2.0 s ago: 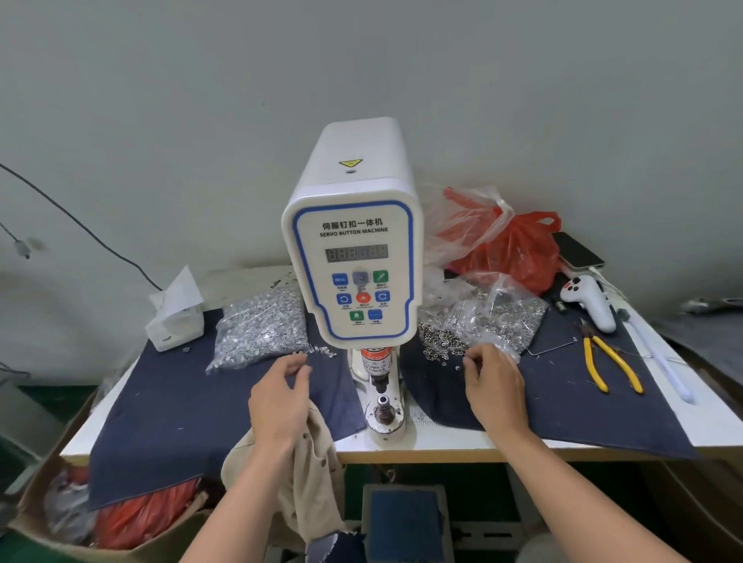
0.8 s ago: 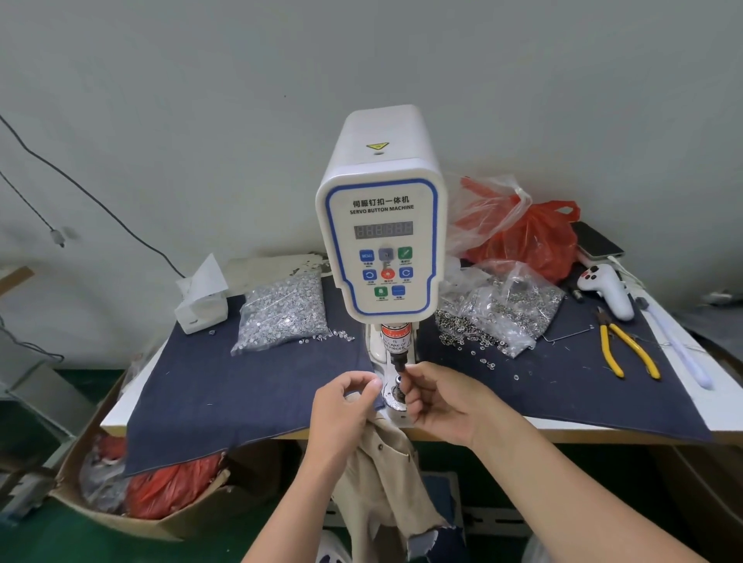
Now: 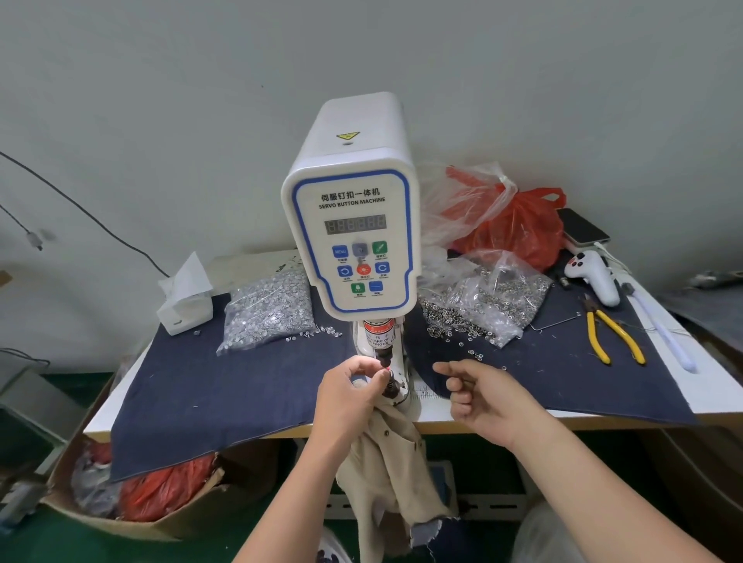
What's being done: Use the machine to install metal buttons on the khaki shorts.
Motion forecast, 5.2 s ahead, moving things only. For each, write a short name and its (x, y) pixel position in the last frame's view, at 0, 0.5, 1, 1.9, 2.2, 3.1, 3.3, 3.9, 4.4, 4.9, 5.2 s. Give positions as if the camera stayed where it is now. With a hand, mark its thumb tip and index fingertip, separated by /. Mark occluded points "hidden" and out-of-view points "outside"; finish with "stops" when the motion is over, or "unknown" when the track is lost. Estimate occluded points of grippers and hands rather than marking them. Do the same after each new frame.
khaki shorts: (387, 476) (379, 471) (396, 510) (434, 489) (402, 479) (406, 455) (406, 454) (405, 455) (404, 458) (421, 481) (419, 496)
left hand: (385, 369)/(384, 373) (354, 369)/(366, 373) (397, 447)/(398, 417) (363, 424)/(394, 415) (382, 416)/(381, 428) (365, 369)/(361, 397) (364, 371)/(363, 398) (364, 372)/(364, 396) (364, 370)/(362, 397) (387, 423)/(378, 433) (383, 426)/(353, 452)
right hand: (446, 368)/(431, 373) (407, 394)/(404, 402) (394, 444)/(402, 436) (414, 419)/(419, 425) (409, 390)/(420, 406) (406, 361)/(413, 385) (405, 362)/(412, 386) (406, 362)/(413, 387) (406, 363)/(408, 387) (377, 412)/(387, 428) (384, 422)/(389, 430)

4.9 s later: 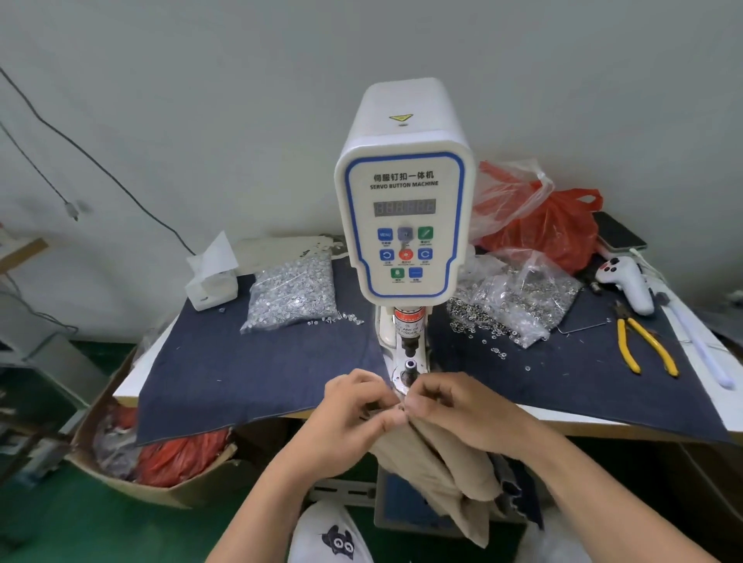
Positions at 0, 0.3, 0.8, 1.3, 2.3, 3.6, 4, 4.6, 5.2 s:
khaki shorts: (443, 470) (439, 485) (354, 451) (339, 426) (356, 446) (417, 470) (404, 468) (400, 469) (389, 464)
left hand: (411, 411)/(402, 420) (407, 413)/(376, 436) (324, 321)/(325, 323) (312, 320)/(312, 319) (349, 344)/(356, 339) (409, 358)/(408, 360) (410, 357)/(405, 360) (374, 361)/(387, 358) (401, 369)/(405, 370)
right hand: (402, 399)/(411, 416) (408, 410)/(412, 418) (489, 344)/(498, 350) (498, 341)/(500, 351) (434, 345)/(432, 354) (467, 363)/(452, 367) (463, 358)/(448, 365) (442, 373)/(431, 380) (443, 378)/(432, 384)

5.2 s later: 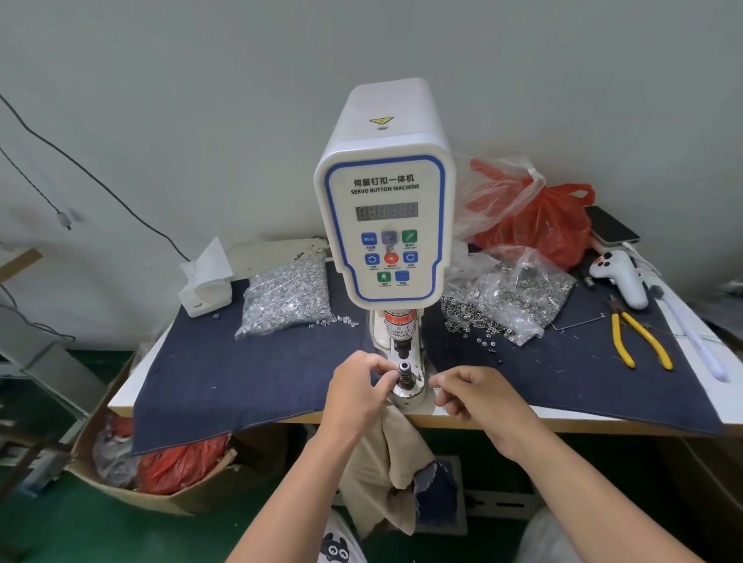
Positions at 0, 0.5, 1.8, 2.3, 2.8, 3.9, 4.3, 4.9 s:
khaki shorts: (385, 467) (397, 467) (399, 461) (398, 479) (385, 499) (416, 439) (419, 444) (421, 444)
left hand: (396, 371)/(399, 372) (396, 357)/(399, 362) (401, 355)/(397, 358) (360, 354)/(371, 353) (359, 358)/(383, 375) (381, 361)/(372, 388) (382, 360)/(377, 387) (381, 359)/(378, 387)
right hand: (438, 380)/(426, 385) (441, 380)/(429, 385) (445, 370)/(432, 382) (401, 417)/(386, 409) (395, 441)/(397, 431) (419, 363)/(431, 385) (419, 358)/(442, 379) (419, 357)/(446, 381)

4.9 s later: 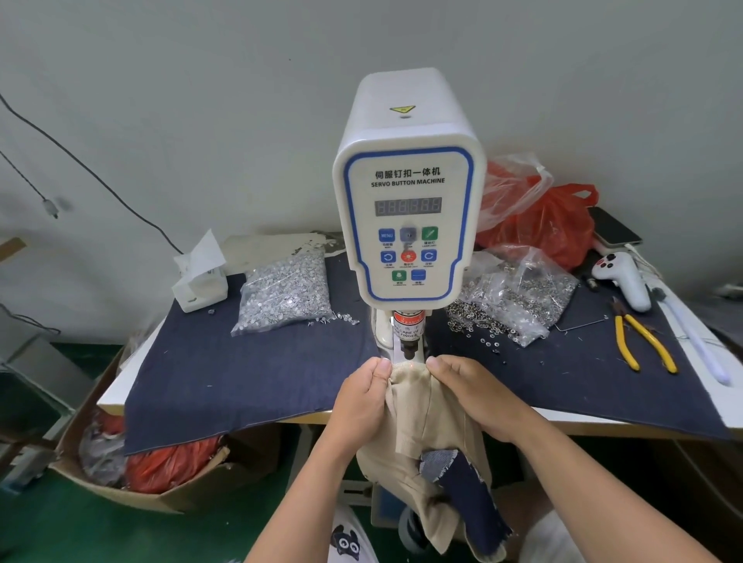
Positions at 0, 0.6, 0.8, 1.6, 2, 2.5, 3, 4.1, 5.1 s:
khaki shorts: (426, 447) (426, 448) (427, 448) (426, 453) (454, 477) (427, 500) (378, 477) (412, 494) (326, 441)
left hand: (385, 359)/(381, 388) (380, 362)/(380, 388) (380, 362)/(379, 389) (385, 369)/(380, 400) (399, 409)/(396, 426) (398, 441)/(354, 462) (352, 393)/(325, 416) (401, 434)/(397, 403) (323, 320)/(314, 324)
right hand: (425, 358)/(453, 382) (428, 361)/(453, 379) (428, 361)/(453, 379) (436, 381)/(424, 395) (425, 415)/(412, 390) (438, 446)/(449, 424) (411, 431)/(405, 416) (414, 407)/(420, 414) (487, 342)/(490, 345)

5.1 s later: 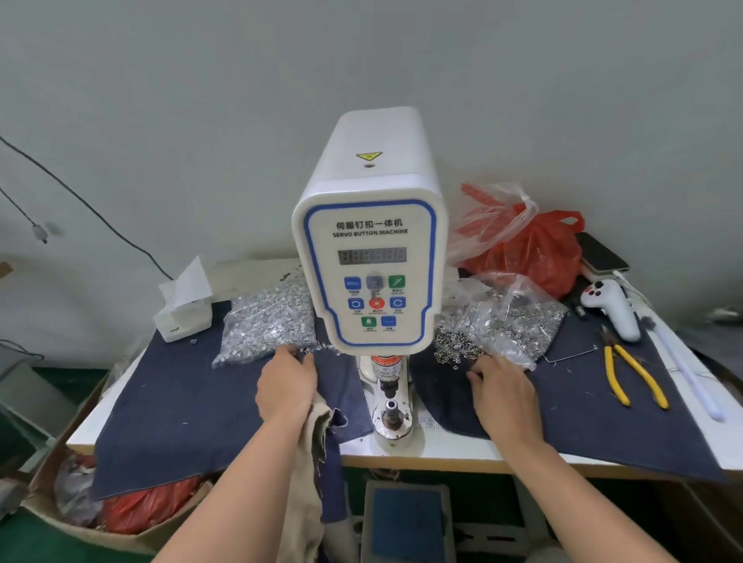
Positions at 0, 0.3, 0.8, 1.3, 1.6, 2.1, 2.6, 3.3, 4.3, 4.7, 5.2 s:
khaki shorts: (308, 482) (321, 465) (322, 469) (317, 501) (348, 527) (382, 531) (393, 527) (385, 526) (403, 540) (413, 516) (397, 493)
left hand: (307, 352)/(298, 355) (303, 349)/(300, 356) (302, 347)/(305, 352) (306, 375)/(315, 371) (331, 395)/(333, 394) (382, 397)/(384, 393) (392, 397)/(392, 393) (360, 393)/(370, 392) (368, 446)/(347, 462) (375, 428)/(370, 450) (366, 399)/(368, 424)
right hand: (475, 375)/(478, 378) (476, 371)/(478, 374) (472, 368)/(478, 370) (391, 402)/(391, 410) (392, 400)/(389, 407) (404, 396)/(395, 402) (455, 386)/(438, 393) (452, 389)/(435, 395) (406, 456)/(428, 476) (426, 415)/(437, 437) (417, 394)/(433, 425)

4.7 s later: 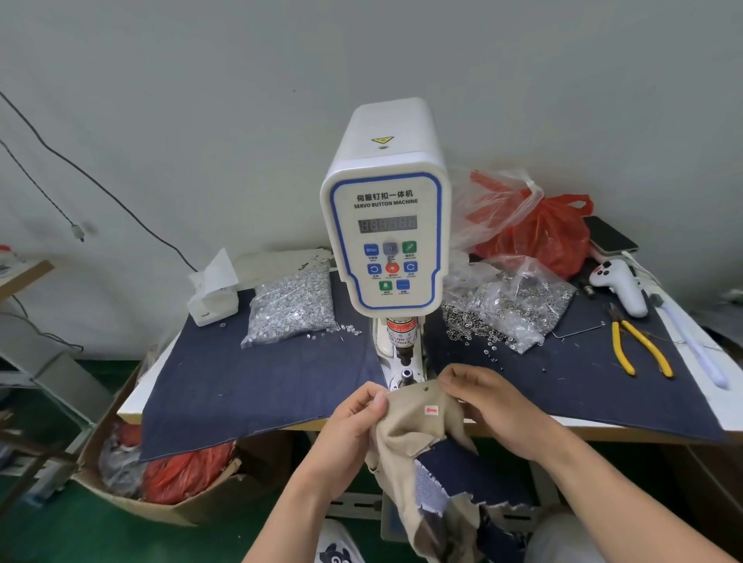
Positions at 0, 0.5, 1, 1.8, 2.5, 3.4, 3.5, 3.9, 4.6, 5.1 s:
khaki shorts: (427, 464) (412, 450) (411, 450) (411, 451) (410, 451) (342, 466) (330, 467) (329, 441) (335, 468) (394, 490)
left hand: (392, 390)/(388, 411) (383, 369)/(385, 392) (381, 367)/(380, 392) (375, 366)/(394, 389) (379, 368)/(389, 395) (326, 341)/(311, 367) (315, 338)/(317, 342) (341, 333)/(340, 332) (341, 355)/(347, 349) (366, 365)/(374, 361)
right hand: (438, 379)/(448, 396) (430, 364)/(445, 389) (433, 362)/(450, 388) (436, 364)/(451, 391) (434, 366)/(452, 392) (485, 339)/(490, 339) (479, 337)/(490, 335) (485, 332)/(485, 340) (427, 352)/(427, 363) (409, 364)/(408, 372)

